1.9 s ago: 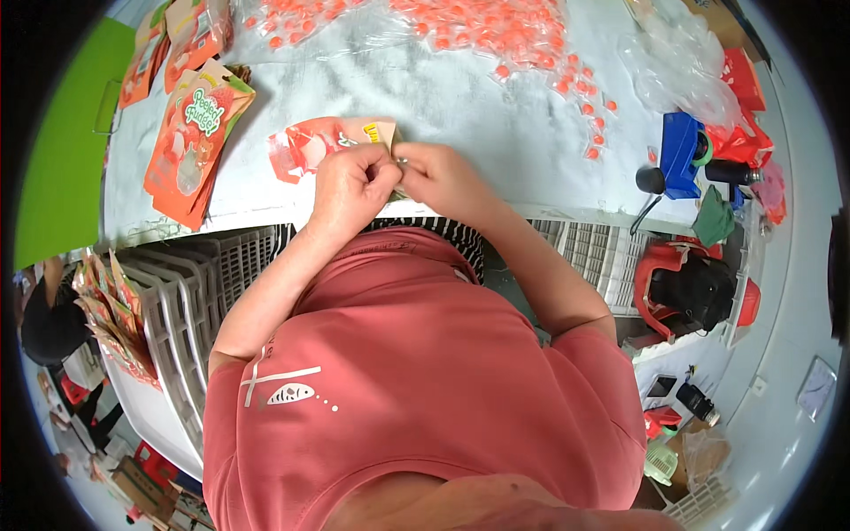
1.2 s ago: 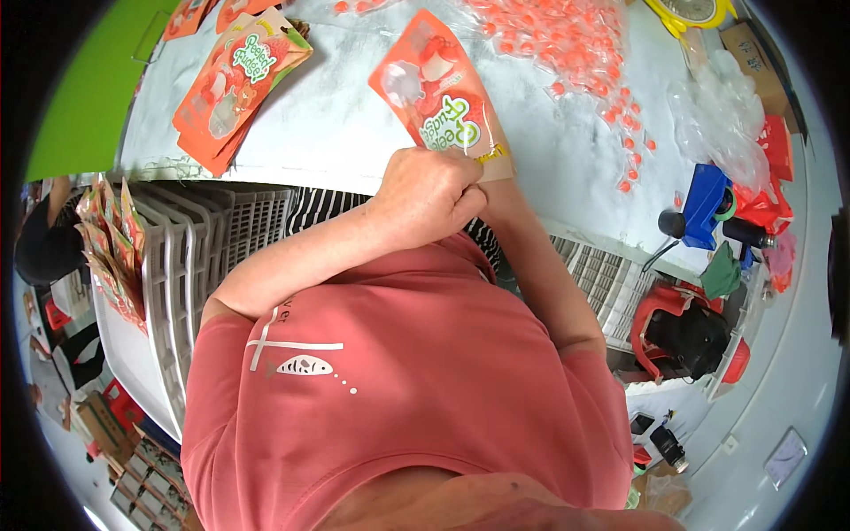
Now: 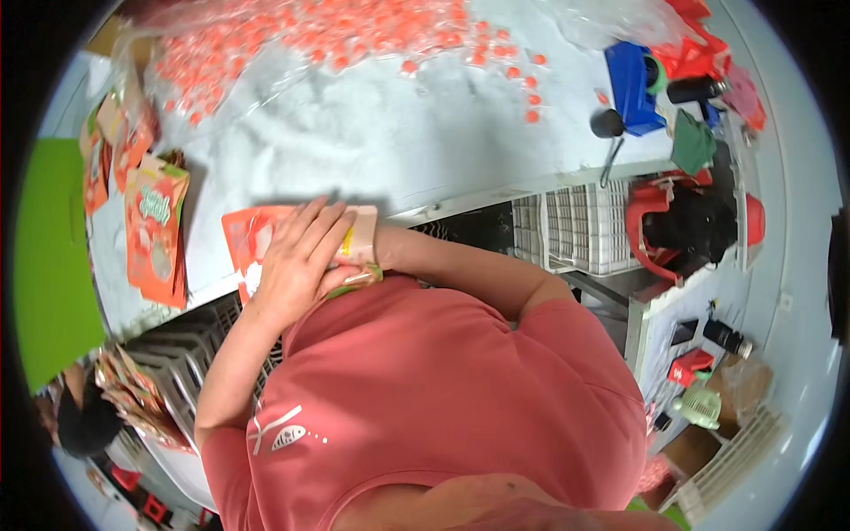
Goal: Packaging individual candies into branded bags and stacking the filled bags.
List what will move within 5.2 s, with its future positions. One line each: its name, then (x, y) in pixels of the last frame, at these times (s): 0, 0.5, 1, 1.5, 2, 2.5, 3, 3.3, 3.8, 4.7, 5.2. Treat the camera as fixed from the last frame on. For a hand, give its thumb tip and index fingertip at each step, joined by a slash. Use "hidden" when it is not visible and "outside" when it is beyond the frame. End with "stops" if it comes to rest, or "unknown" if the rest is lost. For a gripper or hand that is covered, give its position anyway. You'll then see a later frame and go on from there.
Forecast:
orange branded candy pouch: (295, 243) (308, 274) (312, 266) (305, 281) (284, 286) (288, 295) (287, 299) (289, 300) stops
left hand: (358, 275)/(349, 215) (316, 285)/(312, 249) (291, 270)/(290, 260) (283, 289)/(282, 278) (265, 297)/(265, 289) (270, 301)/(269, 298) (272, 307)/(272, 305) stops
right hand: (317, 271)/(292, 256) (360, 253)/(349, 254) (459, 121)/(466, 86) (470, 55)/(473, 33) (373, 118)/(368, 84) (358, 180)/(341, 149) (307, 187)/(283, 165) (346, 163)/(327, 137) (291, 176)/(270, 158) (335, 200)/(314, 187) (326, 167)/(303, 150)

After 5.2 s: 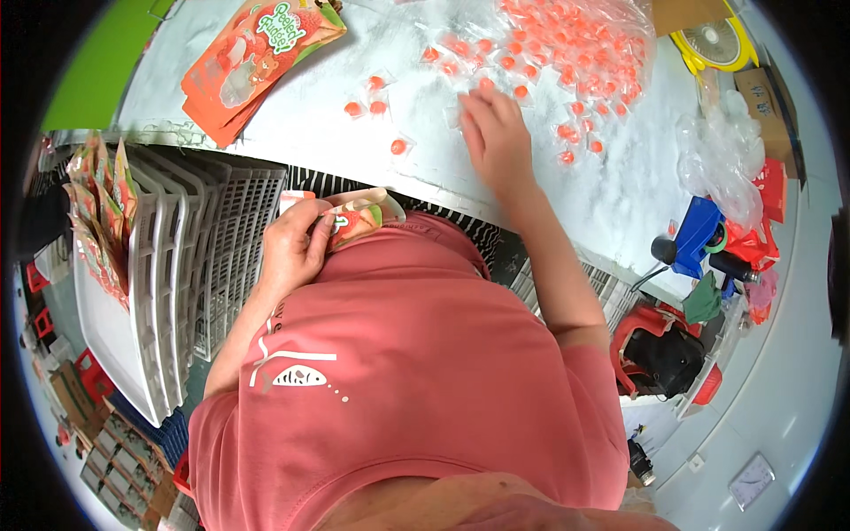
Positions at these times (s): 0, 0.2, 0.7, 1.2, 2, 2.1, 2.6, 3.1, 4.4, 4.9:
right hand: (461, 125)/(458, 98) (435, 78)/(432, 53) (403, 75)/(399, 53) (382, 107)/(386, 67) (521, 117)/(516, 104) (508, 107)/(504, 94) (491, 118)/(483, 100) (505, 139)/(501, 112) (476, 112)/(469, 85) (506, 129)/(498, 109)

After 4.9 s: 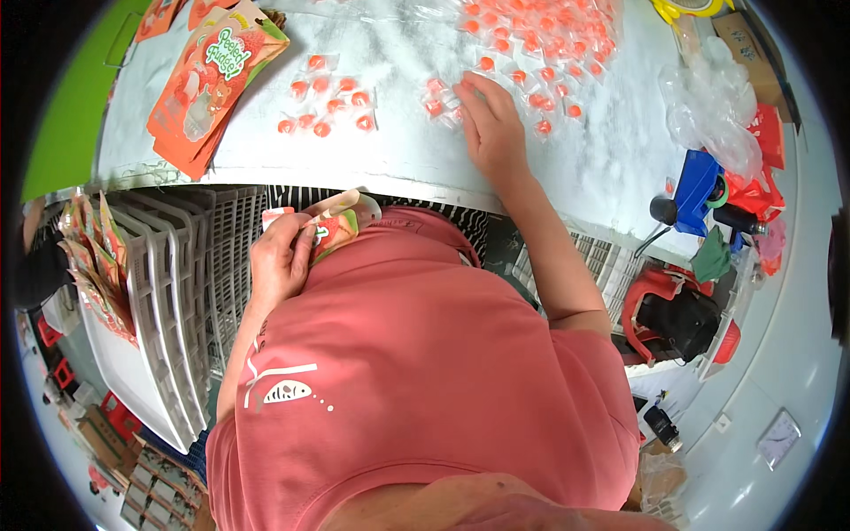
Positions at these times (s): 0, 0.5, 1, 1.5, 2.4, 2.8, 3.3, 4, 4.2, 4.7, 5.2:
handful of wrapped orange candies: (442, 102) (432, 103) (401, 108) stops
right hand: (473, 108)/(461, 89) (462, 98)/(446, 76) (490, 97)/(478, 81) (485, 83)/(487, 63) (540, 81)/(540, 60) (469, 68)/(480, 53) (542, 105)/(534, 88) (517, 90)/(509, 66) (531, 87)/(523, 64) (401, 133)/(420, 73) (424, 101)/(430, 61)

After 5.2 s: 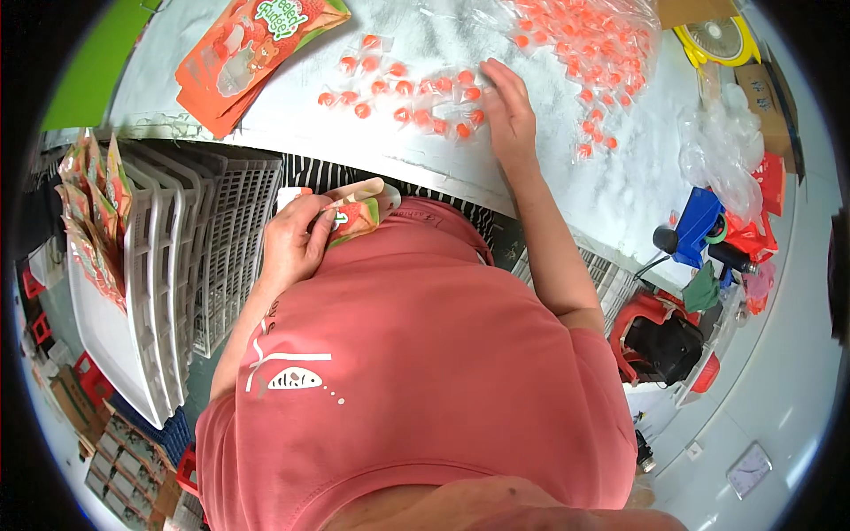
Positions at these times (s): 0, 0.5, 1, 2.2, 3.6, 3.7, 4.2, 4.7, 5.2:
orange branded candy pouch: (345, 216) (346, 219) (317, 204) (375, 122) (243, 114) (227, 112) (239, 141) (291, 142) (369, 111)
handful of wrapped orange candies: (449, 104) (438, 112) (461, 90) (438, 49) hidden hidden hidden hidden hidden
handful of wrapped orange candies: (367, 84) (367, 84) (367, 84) (367, 84) (367, 84) (361, 89) (369, 86) (437, 66) (437, 31)
left hand: (329, 210)/(329, 206) (328, 217)/(327, 206) (299, 204)/(296, 192) (359, 102)/(356, 90) (216, 133)/(215, 119) (202, 143)/(201, 128) (215, 165)/(216, 153) (271, 139)/(269, 123) (348, 105)/(350, 88)
right hand: (468, 103)/(480, 66) (402, 121)/(403, 101) (461, 66)/(457, 69) (463, 14)/(437, 27) (410, 95)/(422, 54) (353, 142)/(348, 87) (347, 112)/(336, 87) (431, 30)/(432, 27) outside

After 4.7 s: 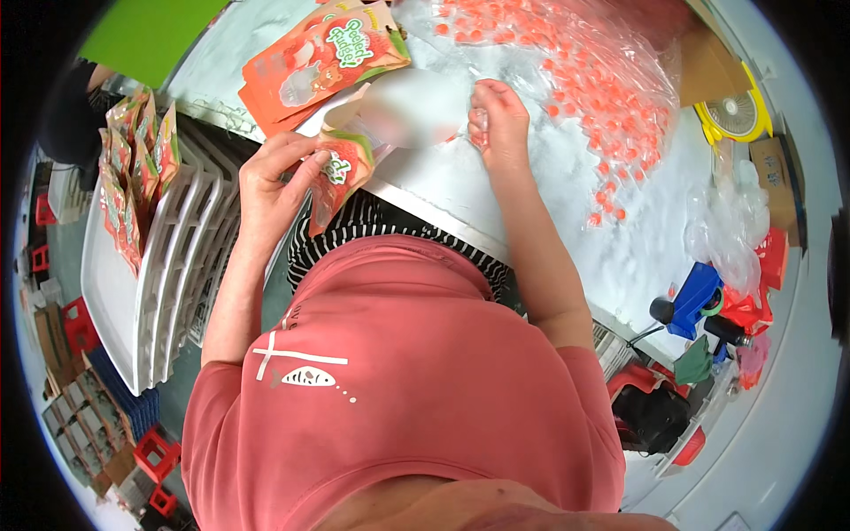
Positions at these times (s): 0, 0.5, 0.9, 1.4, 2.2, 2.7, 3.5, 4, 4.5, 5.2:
orange branded candy pouch: (340, 162) (414, 152) (428, 162) (422, 159) (302, 160) (327, 173) (346, 215) (366, 227) stops
handful of wrapped orange candies: (475, 122) (495, 90) (495, 109) hidden hidden hidden hidden hidden hidden hidden
single wrapped orange candy: hidden hidden hidden hidden (373, 139) (426, 116) hidden hidden hidden hidden
left hand: (324, 154)/(325, 139) (398, 142)/(403, 127) (406, 151)/(411, 140) (406, 144)/(411, 131) (274, 178)/(281, 169) (302, 181)/(303, 167) (327, 192)/(330, 156) (356, 210)/(365, 190) (363, 219)/(368, 198) (355, 215)/(364, 191)
right hand: (479, 89)/(480, 86) (493, 60)/(501, 53) (491, 72)/(491, 76) (497, 135)/(477, 96) (394, 130)/(388, 119) (427, 126)/(422, 118) (379, 235)/(358, 220) (381, 265)/(370, 241) (393, 260)/(384, 240) (393, 249)/(382, 227)

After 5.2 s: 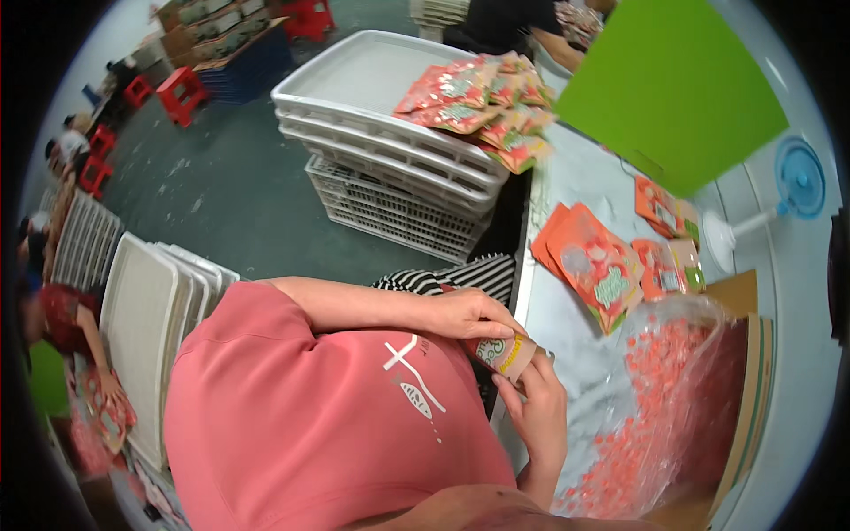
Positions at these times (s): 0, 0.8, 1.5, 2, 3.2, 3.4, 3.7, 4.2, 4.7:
orange branded candy pouch: (497, 350) (484, 355) (480, 411) (488, 447) (492, 421) (486, 427) (486, 434) (472, 437) (469, 433)
left hand: (507, 338)/(521, 337) (494, 335)/(501, 347) (500, 392)/(493, 400) (516, 421)/(501, 424) (497, 395)/(497, 402) (496, 402)/(495, 409) (496, 401)/(491, 411) (474, 421)/(475, 430) (466, 422)/(471, 433)
right hand: (495, 375)/(507, 361) (463, 372)/(487, 367) (444, 419)/(458, 425) (460, 464)/(470, 477) (466, 455)/(472, 450) (462, 452)/(465, 450) (465, 472)/(473, 473) (437, 442)/(454, 450) (436, 439)/(457, 443)

